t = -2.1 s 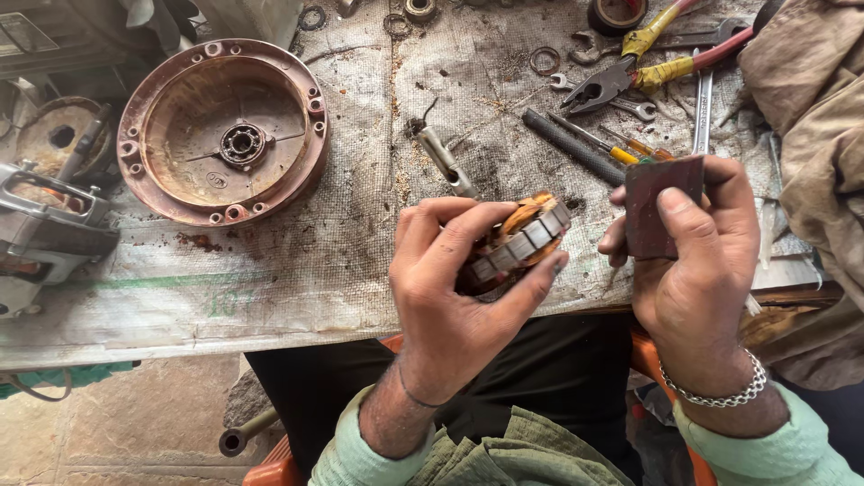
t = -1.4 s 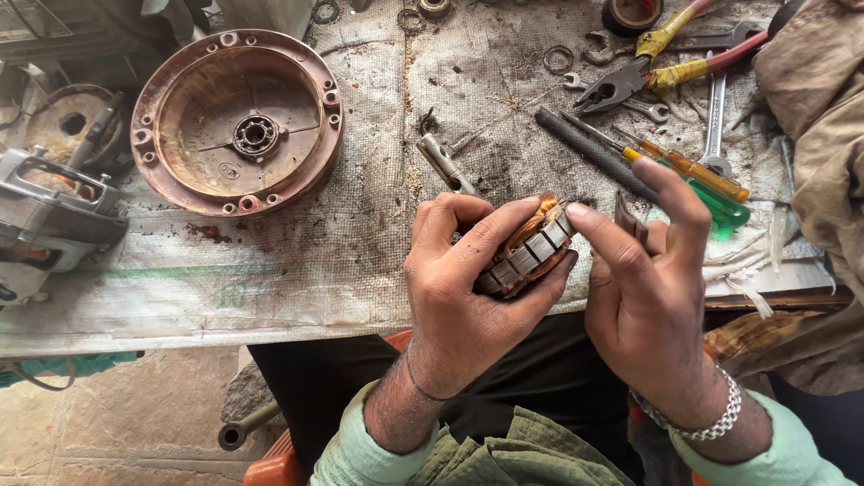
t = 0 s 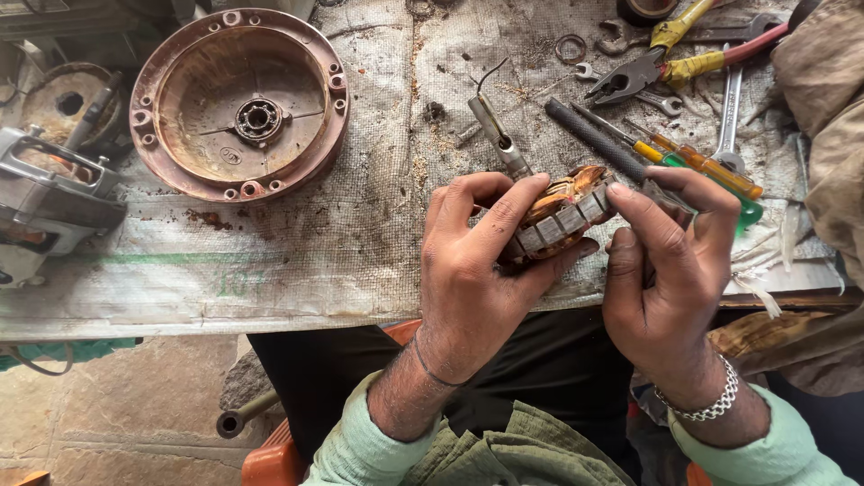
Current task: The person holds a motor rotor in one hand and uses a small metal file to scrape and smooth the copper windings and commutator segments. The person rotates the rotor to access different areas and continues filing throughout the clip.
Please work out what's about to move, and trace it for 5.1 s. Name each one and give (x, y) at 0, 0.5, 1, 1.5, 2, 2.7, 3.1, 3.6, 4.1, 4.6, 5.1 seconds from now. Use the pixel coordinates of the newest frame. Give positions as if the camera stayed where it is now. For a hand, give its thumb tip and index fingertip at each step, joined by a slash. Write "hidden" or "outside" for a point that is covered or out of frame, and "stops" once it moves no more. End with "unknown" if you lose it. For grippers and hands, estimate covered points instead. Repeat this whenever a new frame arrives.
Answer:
motor rotor with copper windings and shaft: (559, 216) (553, 233) (560, 243) (563, 240) (563, 242) (576, 236) (570, 244) (572, 244) (573, 242) (568, 242) (567, 247)
folded dark red sandpaper: (668, 204) (661, 264) (618, 294) (614, 320) (609, 298) (571, 319) (576, 318) (581, 316) (586, 315) (583, 324) (674, 287)
left hand: (578, 253)/(540, 177) (581, 257)/(548, 194) (583, 270)/(564, 202) (583, 272)/(570, 203) (577, 277)/(573, 204) (591, 281)/(582, 210) (588, 275)/(584, 215) (589, 280)/(587, 214) (577, 279)/(579, 216) (584, 277)/(574, 214) (588, 267)/(576, 217)
right hand: (630, 220)/(624, 189) (632, 241)/(660, 214) (586, 259)/(609, 243) (580, 278)/(598, 263) (569, 284)/(600, 261) (559, 303)/(590, 284) (611, 252)/(630, 236) (600, 277)/(616, 270) (576, 293)/(595, 280) (575, 299)/(594, 290) (623, 234)/(636, 226)

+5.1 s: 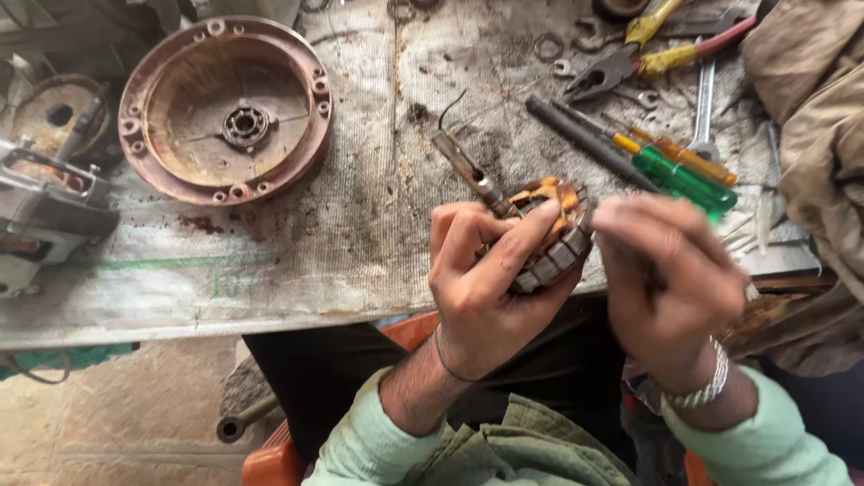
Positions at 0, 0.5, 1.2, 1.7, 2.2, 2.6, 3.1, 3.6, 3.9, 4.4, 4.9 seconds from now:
motor rotor with copper windings and shaft: (547, 236) (546, 235) (545, 234) (530, 228) (534, 228) (532, 229) (533, 228) (535, 229) (538, 229) stops
folded dark red sandpaper: (648, 270) (617, 275) (577, 281) (675, 178) (682, 159) (656, 193) (661, 224) (679, 232) (686, 232) (705, 239) (689, 279)
left hand: (569, 256)/(553, 207) (572, 256)/(552, 206) (564, 261)/(551, 204) (573, 242)/(528, 187) (576, 243)/(531, 185) (577, 243)/(531, 185) (575, 244)/(531, 188) (578, 244)/(532, 188) (581, 245)/(535, 193) (583, 249)/(539, 192) (587, 256)/(539, 201)
right hand: (600, 222)/(611, 213) (605, 226)/(610, 219) (575, 265)/(587, 255) (721, 156)/(708, 138) (682, 179)/(749, 107) (651, 205)/(732, 161) (658, 214)/(658, 147) (708, 212)/(680, 164) (720, 240)/(695, 189) (714, 268)/(690, 198) (677, 282)/(682, 229)

